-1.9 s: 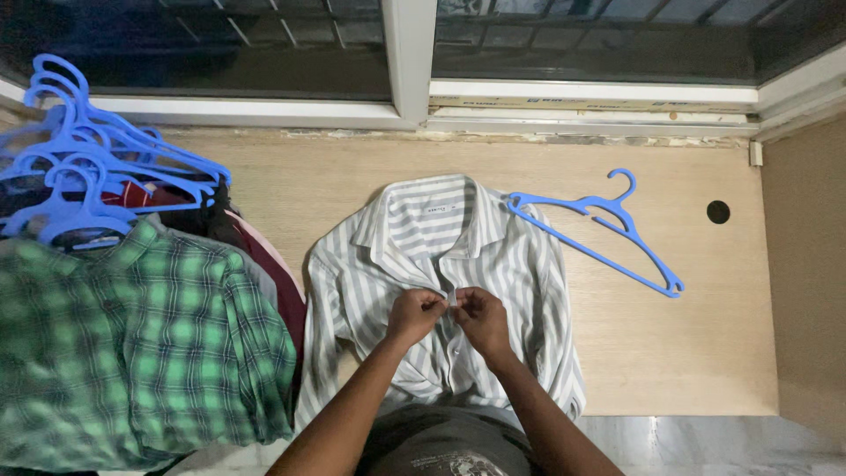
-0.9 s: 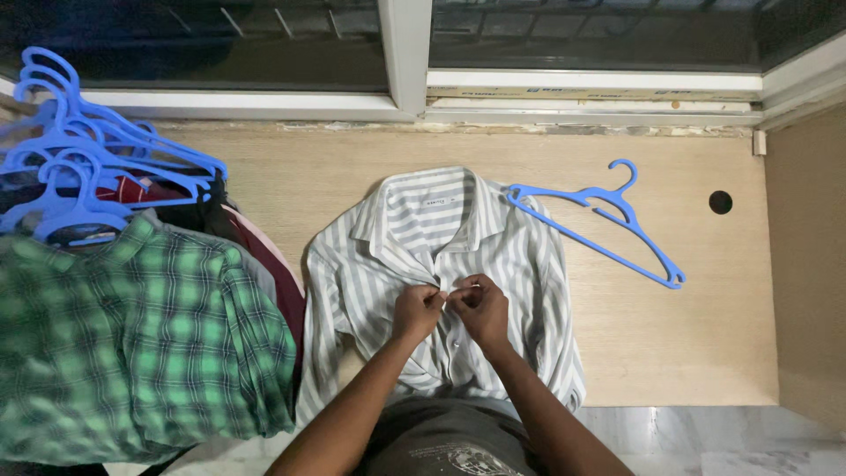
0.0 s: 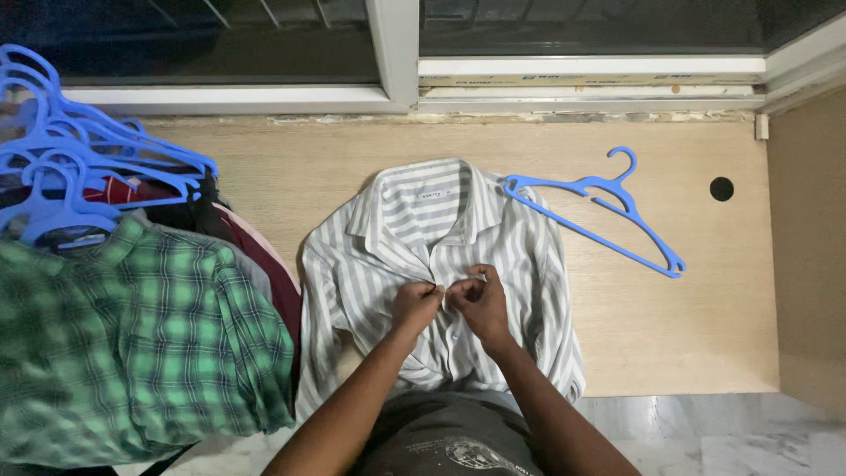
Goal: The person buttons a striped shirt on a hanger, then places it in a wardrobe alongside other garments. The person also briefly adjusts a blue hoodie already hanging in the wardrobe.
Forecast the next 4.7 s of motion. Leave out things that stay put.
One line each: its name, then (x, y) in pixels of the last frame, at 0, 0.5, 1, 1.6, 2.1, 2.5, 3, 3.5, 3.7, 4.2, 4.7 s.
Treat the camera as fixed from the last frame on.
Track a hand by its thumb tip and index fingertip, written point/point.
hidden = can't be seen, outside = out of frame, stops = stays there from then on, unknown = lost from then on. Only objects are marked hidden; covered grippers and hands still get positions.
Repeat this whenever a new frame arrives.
grey and white striped shirt: (440, 313) (441, 314) (441, 304) (441, 300) stops
blue plastic hanger: (600, 198) (600, 198) (601, 198) (498, 179) (336, 188) (385, 188) (454, 187) (449, 179) (453, 183) (455, 180) (449, 177)
left hand: (443, 288)/(438, 303) (445, 291)/(440, 297) (425, 255)/(422, 261) (436, 243)/(430, 233) (314, 234)/(316, 230) (360, 232)/(365, 228) (439, 229)/(445, 226) (389, 240)/(346, 242) (364, 234)/(356, 245) (416, 208)/(407, 214) (433, 237)/(426, 236)
right hand: (450, 293)/(467, 272) (459, 289)/(468, 280) (575, 232)/(582, 222) (496, 230)/(485, 220) (454, 241)/(458, 222) (482, 222)/(481, 200) (455, 245)/(449, 221) (444, 225)/(451, 214) (445, 232)/(453, 221) (449, 236)/(451, 219) (461, 231)/(464, 240)

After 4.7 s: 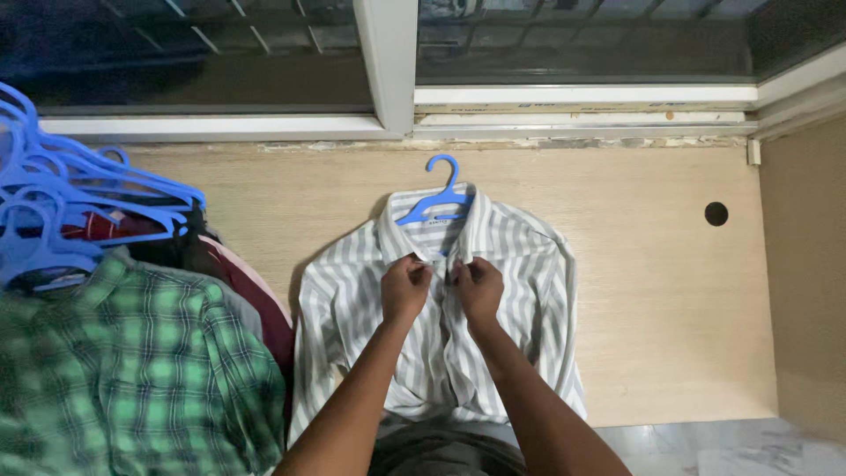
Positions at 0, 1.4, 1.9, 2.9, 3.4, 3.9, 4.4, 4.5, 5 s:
left hand: (430, 267)/(423, 266) (434, 260)/(434, 262) (442, 270)/(438, 269) (448, 270)/(446, 273) (443, 267)/(441, 271) (434, 258)/(439, 274) (414, 242)/(410, 257) (413, 239)/(418, 251) (430, 239)/(425, 240)
right hand: (459, 261)/(462, 269) (448, 258)/(446, 262) (445, 275)/(452, 287) (448, 279)/(449, 282) (451, 278)/(447, 284) (466, 260)/(469, 266) (471, 248)/(470, 253) (481, 250)/(486, 248) (453, 245)/(456, 246)

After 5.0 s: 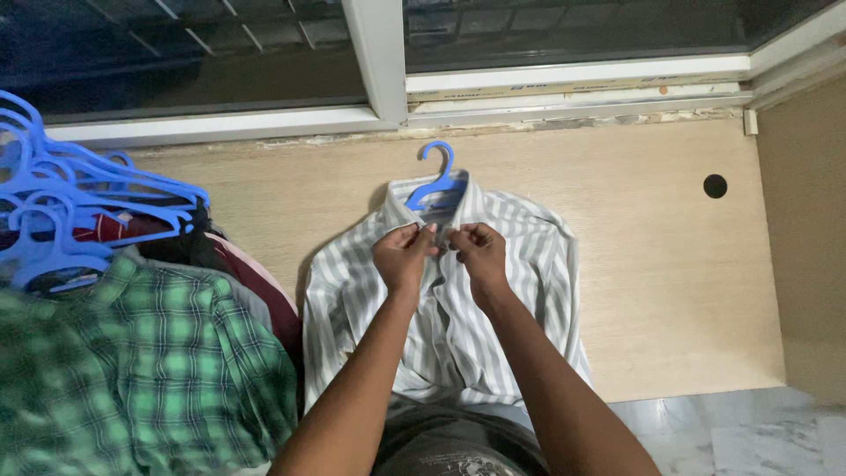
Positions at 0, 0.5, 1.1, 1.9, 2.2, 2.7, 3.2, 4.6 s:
left hand: (430, 227)/(425, 227) (435, 235)/(431, 233) (440, 235)/(440, 234) (439, 236)/(441, 242) (438, 237)/(437, 241) (441, 235)/(440, 235) (444, 242)/(441, 244) (447, 246)/(445, 256)
right hand: (452, 231)/(456, 232) (448, 241)/(451, 243) (448, 237)/(450, 240) (446, 246)/(445, 243) (451, 245)/(447, 245) (456, 244)/(457, 247) (454, 249)/(456, 253) (456, 258)/(451, 255)

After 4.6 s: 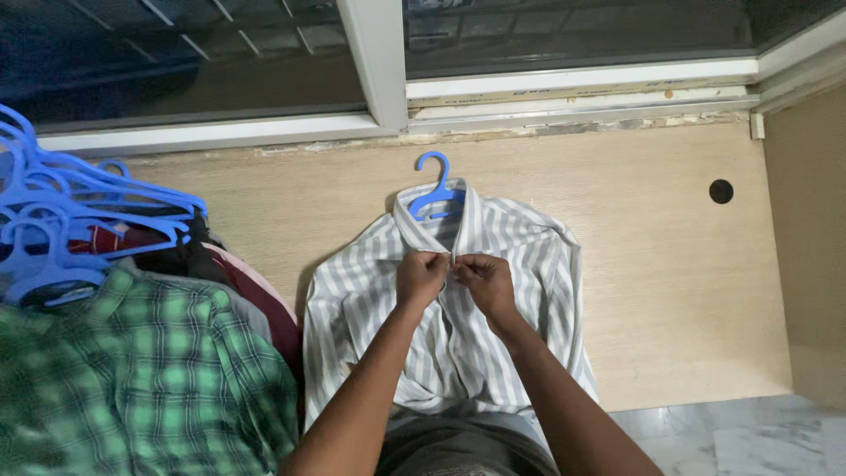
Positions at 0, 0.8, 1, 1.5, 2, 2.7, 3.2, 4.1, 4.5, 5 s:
grey and white striped shirt: (447, 323) (448, 323) (446, 323) (446, 322) (449, 318) (446, 314) (447, 305) (446, 313) (462, 356) (504, 441)
blue plastic hanger: (440, 202) (440, 202) (440, 202) (440, 202) (440, 202) (440, 202) (441, 199) (436, 186) (458, 199) (507, 225)
left hand: (448, 254)/(447, 263) (447, 247)/(444, 252) (453, 246)/(446, 257) (451, 246)/(448, 255) (445, 246)/(440, 249) (444, 258)/(431, 267) (397, 191)/(388, 194) (408, 190)/(398, 176) (405, 218)/(385, 181) (346, 302)/(337, 289)
right hand: (457, 266)/(453, 263) (451, 261)/(453, 257) (452, 262)/(456, 259) (452, 263)/(456, 260) (450, 254)/(453, 256) (479, 253)/(480, 246) (495, 211)/(494, 200) (500, 212)/(499, 191) (559, 238)/(555, 219) (658, 282)/(667, 257)

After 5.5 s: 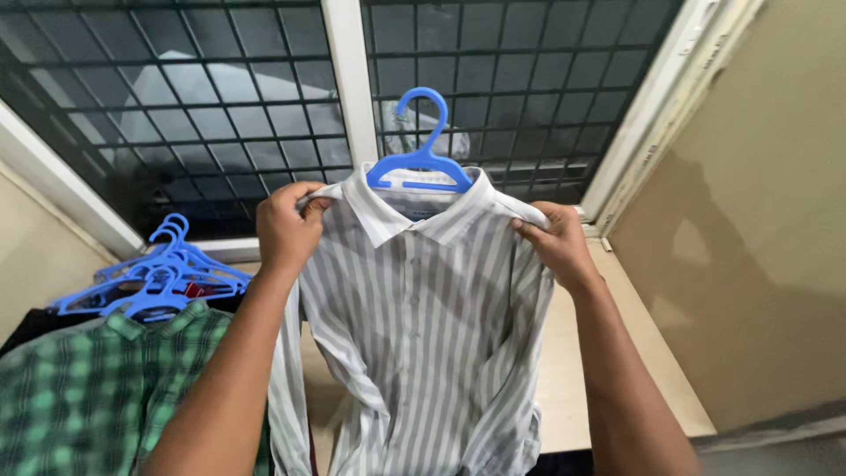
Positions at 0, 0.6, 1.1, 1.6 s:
grey and white striped shirt: (412, 331) (456, 390) (497, 389) (512, 408)
blue plastic hanger: (420, 171) (506, 188) (570, 179) (580, 167)
left hand: (327, 196)/(322, 188) (348, 219)/(328, 206) (386, 214)/(362, 197) (378, 209)/(370, 201)
right hand: (510, 223)/(513, 225) (635, 289)/(635, 270) (712, 285)/(717, 269) (739, 288)/(749, 275)

